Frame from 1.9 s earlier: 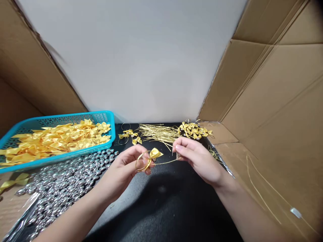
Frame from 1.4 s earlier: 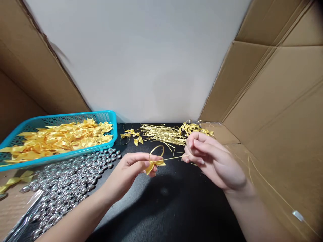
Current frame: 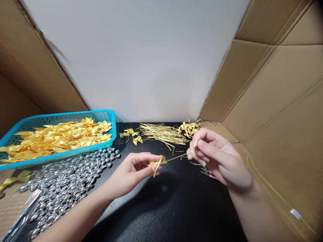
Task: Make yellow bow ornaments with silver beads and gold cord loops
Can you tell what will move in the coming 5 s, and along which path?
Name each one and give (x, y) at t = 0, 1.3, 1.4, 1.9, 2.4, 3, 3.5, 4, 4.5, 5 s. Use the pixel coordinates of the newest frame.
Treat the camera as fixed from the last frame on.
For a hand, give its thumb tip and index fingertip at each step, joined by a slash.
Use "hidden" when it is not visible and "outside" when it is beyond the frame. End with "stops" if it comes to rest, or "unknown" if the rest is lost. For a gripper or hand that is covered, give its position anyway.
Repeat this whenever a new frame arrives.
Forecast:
yellow bow ornament with silver bead and gold cord loop: (158, 163) (160, 166) (158, 164) (163, 171) (164, 174) (157, 163) (158, 165) (157, 167) (161, 175) (157, 166)
left hand: (160, 168)/(165, 162) (160, 168)/(156, 169) (158, 166)/(154, 167) (162, 174)/(160, 174) (163, 175)/(164, 177) (155, 165)/(156, 164) (156, 167)/(158, 167) (158, 169)/(159, 172) (161, 176)/(162, 182) (157, 166)/(158, 171)
right hand: (197, 139)/(195, 148) (163, 195)/(168, 201) (166, 201)/(169, 205) (164, 176)/(172, 180) (164, 175)/(171, 177) (163, 167)/(164, 169) (159, 168)/(159, 171) (161, 166)/(162, 171) (162, 164)/(162, 171) (163, 168)/(164, 173)

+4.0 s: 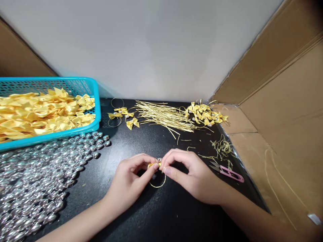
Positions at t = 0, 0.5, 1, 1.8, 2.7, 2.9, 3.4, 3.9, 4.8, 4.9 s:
yellow bow ornament with silver bead and gold cord loop: (158, 165) (163, 175) (157, 163) (156, 162) (158, 171) (159, 171) (158, 171) (165, 168) (160, 163) (159, 164)
left hand: (158, 166)/(159, 169) (162, 175)/(164, 182) (157, 164)/(158, 168) (155, 163)/(156, 166) (163, 171)/(162, 172) (162, 170)/(162, 171) (164, 168)/(162, 172) (165, 165)/(163, 170) (164, 164)/(164, 161) (166, 165)/(163, 161)
right hand: (164, 167)/(165, 175) (164, 162)/(165, 171) (166, 168)/(167, 176) (167, 175)/(169, 183) (157, 166)/(156, 165) (157, 163)/(159, 165) (156, 163)/(161, 166) (163, 152)/(163, 155) (161, 159)/(163, 162) (160, 161)/(163, 162)

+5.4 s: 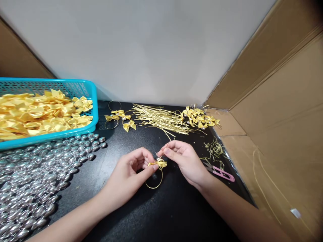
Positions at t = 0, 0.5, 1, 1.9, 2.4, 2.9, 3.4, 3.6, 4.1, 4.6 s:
yellow bow ornament with silver bead and gold cord loop: (159, 165) (156, 161) (152, 156) (157, 164) (159, 165) stops
left hand: (159, 164)/(153, 166) (158, 160)/(151, 163) (155, 156)/(148, 159) (161, 165)/(158, 163) (163, 167)/(160, 164) (164, 170)/(163, 171) (165, 170)/(163, 171) (164, 169)/(161, 170) (162, 170)/(162, 171) (163, 173)/(161, 167)
right hand: (162, 149)/(163, 151) (164, 152)/(166, 153) (168, 152)/(170, 154) (183, 138)/(185, 139) (183, 136)/(183, 138) (182, 139)/(183, 141) (176, 143)/(176, 145) (174, 144)/(176, 148) (171, 157)/(175, 165) (178, 145)/(177, 149)

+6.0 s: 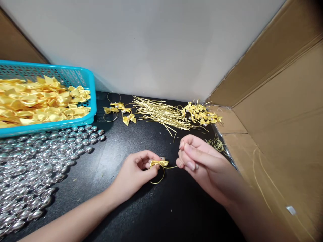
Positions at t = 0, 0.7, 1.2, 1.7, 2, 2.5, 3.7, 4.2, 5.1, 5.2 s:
yellow bow ornament with silver bead and gold cord loop: (160, 164) (159, 162) (165, 161) (160, 161) (161, 161) (158, 152) (154, 147) (157, 163) (160, 163) (160, 164)
left hand: (162, 168)/(161, 165) (160, 161)/(163, 159) (159, 164)/(164, 164) (160, 166)/(164, 161) (159, 162)/(161, 163) (152, 157)/(157, 156) (151, 150)/(151, 150) (160, 161)/(160, 162) (162, 165)/(158, 159) (162, 165)/(157, 160)
right hand: (181, 146)/(183, 150) (188, 141)/(189, 146) (167, 165)/(168, 165) (162, 159)/(162, 161) (162, 158)/(161, 154) (161, 162)/(162, 162) (156, 159)/(162, 162) (159, 158)/(158, 157) (159, 156)/(159, 160) (159, 156)/(159, 160)

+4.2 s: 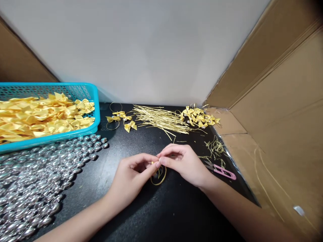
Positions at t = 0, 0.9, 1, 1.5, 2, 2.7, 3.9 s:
yellow bow ornament with silver bead and gold cord loop: (157, 166) (160, 166) (160, 167) (156, 159) (158, 160) (156, 160) (153, 157)
left hand: (160, 164)/(161, 166) (162, 168)/(158, 163) (162, 168)/(158, 164) (154, 161)/(148, 160) (150, 167)/(147, 166) (149, 165)/(145, 163) (148, 162)/(144, 161)
right hand: (158, 161)/(158, 160) (159, 160)/(159, 163) (159, 160)/(159, 164) (161, 166)/(163, 169) (163, 162)/(163, 170) (154, 171)/(157, 170) (163, 171)/(161, 174)

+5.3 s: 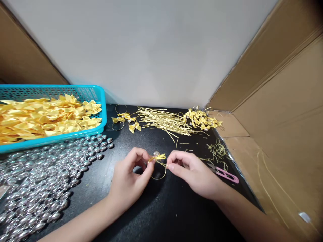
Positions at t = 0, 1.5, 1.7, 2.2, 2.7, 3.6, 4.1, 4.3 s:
yellow bow ornament with silver bead and gold cord loop: (158, 158) (158, 162) (162, 167) (165, 171) (165, 170) (160, 164) (162, 165) (159, 164)
left hand: (152, 163)/(148, 164) (157, 164)/(148, 166) (160, 168)/(153, 170) (159, 173)/(152, 179) (159, 172)/(154, 176) (157, 165)/(149, 168) stops
right hand: (168, 166)/(169, 172) (163, 167)/(166, 170) (169, 160)/(169, 164) (170, 157)/(171, 164) (171, 164)/(172, 171) (167, 178)/(168, 184) (165, 158)/(163, 159) (163, 164)/(164, 169)

